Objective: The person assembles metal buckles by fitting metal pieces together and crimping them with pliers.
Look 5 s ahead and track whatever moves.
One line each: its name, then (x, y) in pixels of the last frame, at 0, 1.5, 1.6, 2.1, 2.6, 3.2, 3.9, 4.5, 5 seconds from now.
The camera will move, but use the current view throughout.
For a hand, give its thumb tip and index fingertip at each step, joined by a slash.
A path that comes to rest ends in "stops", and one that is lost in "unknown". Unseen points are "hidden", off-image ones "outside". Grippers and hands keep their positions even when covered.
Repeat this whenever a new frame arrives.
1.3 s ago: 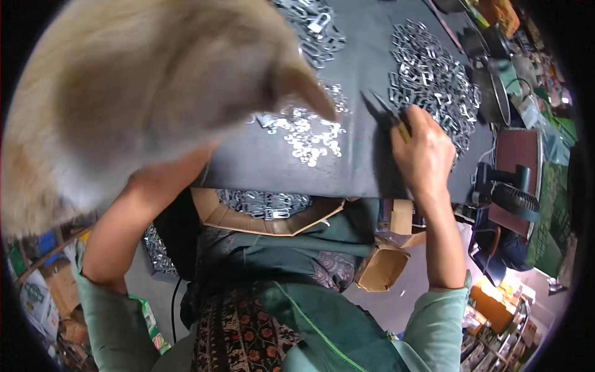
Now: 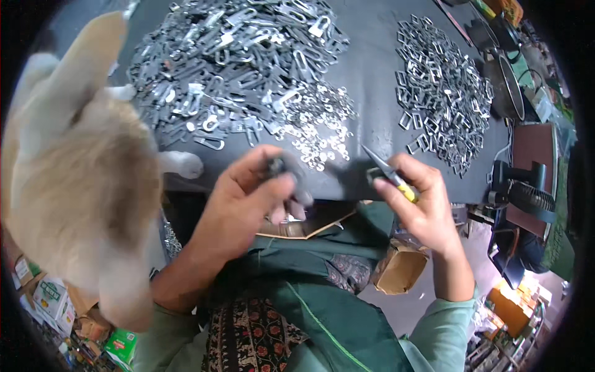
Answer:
yellow-handled needle-nose pliers: (394, 178) (372, 206) (372, 215) (353, 238) (368, 148) (369, 158) (371, 211) hidden hidden
slotted metal buckle plate: (279, 169) (327, 217) (329, 225) (312, 246) (309, 242) (306, 223) (313, 218) hidden hidden
rectangular metal buckle frame: (375, 176) (349, 207) (350, 215) (339, 230) (328, 243) (323, 224) (330, 220) hidden hidden
left hand: (284, 172)/(290, 159) (326, 221)/(334, 222) (325, 228)/(335, 227) (319, 252)/(331, 248) (317, 250)/(324, 238) (313, 233)/(321, 221) (319, 228)/(326, 216) (265, 218)/(276, 199) (294, 222)/(312, 206)
right hand: (379, 185)/(386, 183) (350, 218)/(356, 213) (350, 223)/(356, 216) (344, 247)/(357, 227) (371, 166)/(384, 153) (373, 173)/(387, 160) (376, 227)/(387, 196) (429, 171)/(430, 158) (426, 167)/(431, 163)

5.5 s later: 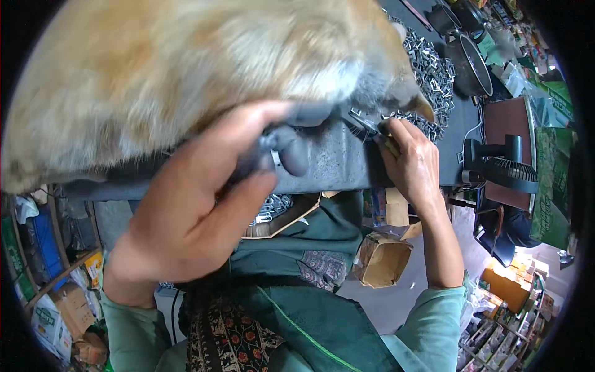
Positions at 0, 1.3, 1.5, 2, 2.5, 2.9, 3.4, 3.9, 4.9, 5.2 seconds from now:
yellow-handled needle-nose pliers: (377, 133) (325, 225) (321, 204) (311, 165) (325, 157) (321, 156) (311, 201) (303, 233) (447, 206) (474, 179)
slotted metal buckle plate: (265, 149) (279, 227) (279, 211) (253, 189) (220, 160) (234, 222) (257, 214) (257, 244) hidden hidden
rectangular metal buckle frame: hidden (296, 222) (295, 205) (268, 181) (234, 148) (249, 225) (274, 214) (269, 240) hidden hidden
left hand: (265, 163)/(296, 99) (274, 231)/(289, 223) (274, 213)/(282, 193) (223, 153)/(229, 123) (209, 167)/(227, 145) (241, 233)/(251, 220) (257, 219)/(270, 215) (210, 220)/(196, 184) (159, 59)/(162, 40) (150, 59)/(150, 44)
right hand: (386, 145)/(388, 131) (304, 232)/(311, 224) (292, 213)/(298, 212) (310, 184)/(324, 165) (329, 173)/(334, 149) (327, 173)/(337, 153) (323, 216)/(322, 183) (304, 245)/(313, 223) (441, 195)/(465, 181) (467, 178)/(476, 167)

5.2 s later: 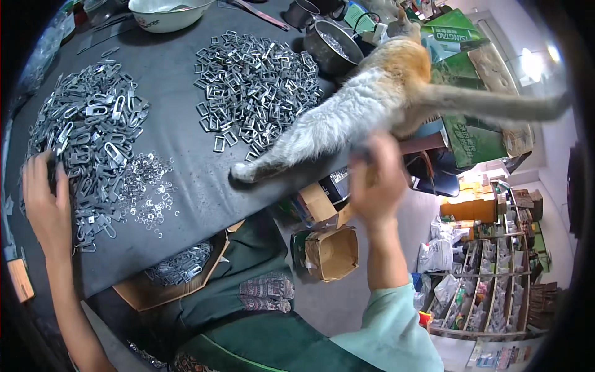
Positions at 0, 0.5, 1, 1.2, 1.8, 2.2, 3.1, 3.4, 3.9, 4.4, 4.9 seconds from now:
yellow-handled needle-nose pliers: (363, 156) (277, 170) (234, 155) (206, 257) (195, 283) (191, 289) (212, 198) (205, 188) (202, 184) (207, 244) (216, 250)
slotted metal buckle plate: hidden hidden (163, 306) (176, 291) (182, 296) (180, 297) (174, 300) (189, 312) (178, 295) (173, 274) (179, 274)
rectangular metal buckle frame: hidden hidden hidden (187, 266) hidden hidden (187, 294) (200, 306) (190, 296) (183, 269) (189, 270)
right hand: (355, 159)/(360, 145) (275, 175)/(280, 165) (234, 159)/(247, 154) (198, 272)/(201, 256) (199, 290)/(193, 276) (195, 295)/(198, 281) (225, 214)/(216, 190) (219, 193)/(201, 174) (217, 186)/(198, 171) (224, 250)/(202, 223) (229, 259)/(213, 233)

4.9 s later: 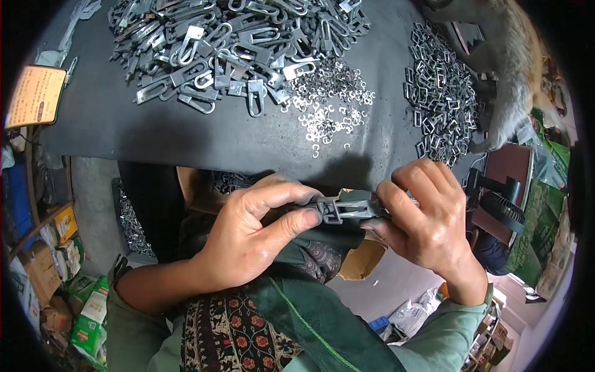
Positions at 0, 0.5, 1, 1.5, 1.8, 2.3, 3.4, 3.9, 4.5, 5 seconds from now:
yellow-handled needle-nose pliers: (370, 208) (385, 209) (417, 160) (367, 209) (354, 220) (391, 159) (366, 205) (359, 204) (360, 204) (360, 209)
slotted metal buckle plate: hidden (272, 198) (257, 205) (319, 217) (314, 225) (284, 225) (297, 208) stops
rectangular metal buckle frame: hidden hidden hidden (345, 212) (332, 222) (303, 225) (316, 213) (316, 206) stops
left hand: (316, 216)/(319, 202) (279, 221)/(286, 190) (261, 214)/(265, 191) (313, 219)/(322, 212) (312, 233)/(317, 222) (286, 236)/(296, 221) (304, 221)/(314, 209) (305, 210)/(311, 203) (304, 216)/(313, 200) (305, 216)/(311, 203)
right hand: (372, 223)/(386, 193) (390, 221)/(402, 205) (414, 161)/(425, 163) (346, 217)/(351, 212) (336, 232)/(343, 224) (378, 177)/(401, 162) (369, 220)/(381, 186) (361, 216)/(376, 188) (364, 221)/(375, 191) (363, 223)/(377, 196)

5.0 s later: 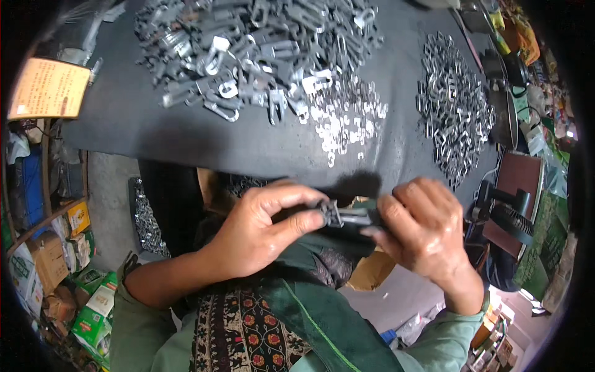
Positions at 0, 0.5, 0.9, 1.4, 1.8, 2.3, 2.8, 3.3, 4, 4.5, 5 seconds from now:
yellow-handled needle-nose pliers: (370, 217) (338, 215) (430, 172) (433, 122) (407, 172) (379, 210) (348, 231) (365, 180) (364, 212) (366, 214) (368, 225)
slotted metal buckle plate: (313, 211) (286, 207) hidden hidden hidden hidden hidden hidden hidden hidden hidden
rectangular metal buckle frame: (332, 214) (302, 208) hidden hidden hidden hidden hidden hidden hidden hidden hidden
slotted metal buckle plate: hidden hidden hidden (230, 84) (287, 179) (331, 213) (310, 233) (295, 225) (303, 218) (310, 217) (313, 223)
rectangular metal buckle frame: hidden hidden hidden hidden hidden (358, 212) (327, 234) (313, 227) (320, 222) (327, 221) (329, 227)
left hand: (319, 221)/(325, 210) (331, 54)/(325, 20) (276, 12)/outside (228, 102)/(241, 75) (308, 190)/(310, 179) (335, 218)/(338, 215) (320, 237)/(330, 226) (304, 232)/(309, 224) (310, 224)/(319, 216) (315, 220)/(322, 212) (317, 228)/(321, 224)
right hand: (373, 231)/(387, 204) (343, 227)/(355, 210) (419, 166)/(431, 164) (431, 128)/(442, 126) (407, 181)/(415, 172) (361, 219)/(365, 212) (336, 240)/(346, 232) (367, 195)/(379, 173) (375, 224)/(382, 195) (375, 221)/(384, 197) (374, 235)/(385, 214)

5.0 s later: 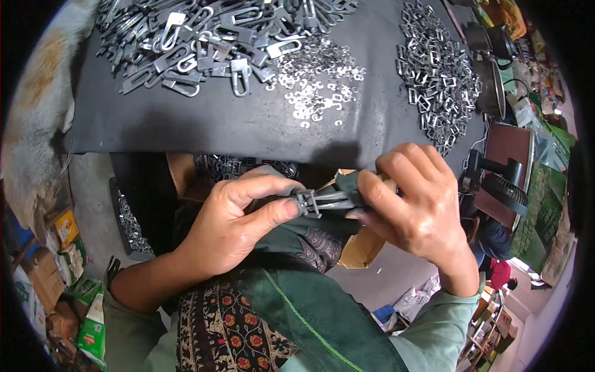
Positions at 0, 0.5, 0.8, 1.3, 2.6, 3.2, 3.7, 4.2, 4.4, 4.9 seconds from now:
yellow-handled needle-nose pliers: (353, 199) (356, 195) (424, 116) (374, 180) (333, 233) (370, 141) (358, 187) (352, 186) (350, 188) (333, 202)
slotted metal buckle plate: hidden (245, 184) (244, 187) (312, 199) (297, 223) (292, 214) (284, 196) (290, 190) (288, 191) (284, 200)
rectangular metal buckle frame: hidden hidden hidden (346, 183) (322, 221) (311, 216) (303, 199) (309, 194) (308, 195) (299, 199)
left hand: (296, 206)/(301, 201) (245, 200)/(257, 171) (241, 182)/(253, 172) (307, 203)/(315, 196) (298, 230)/(314, 222) (297, 221)/(303, 207) (292, 205)/(297, 199) (294, 202)/(306, 191) (296, 202)/(306, 193) (259, 47)/(237, 23)
right hand: (362, 210)/(372, 185) (365, 207)/(378, 190) (417, 115)/(430, 121) (350, 193)/(356, 187) (328, 232)/(338, 215) (372, 156)/(386, 140) (361, 199)/(373, 169) (350, 203)/(360, 169) (352, 200)/(362, 168) (336, 218)/(349, 193)

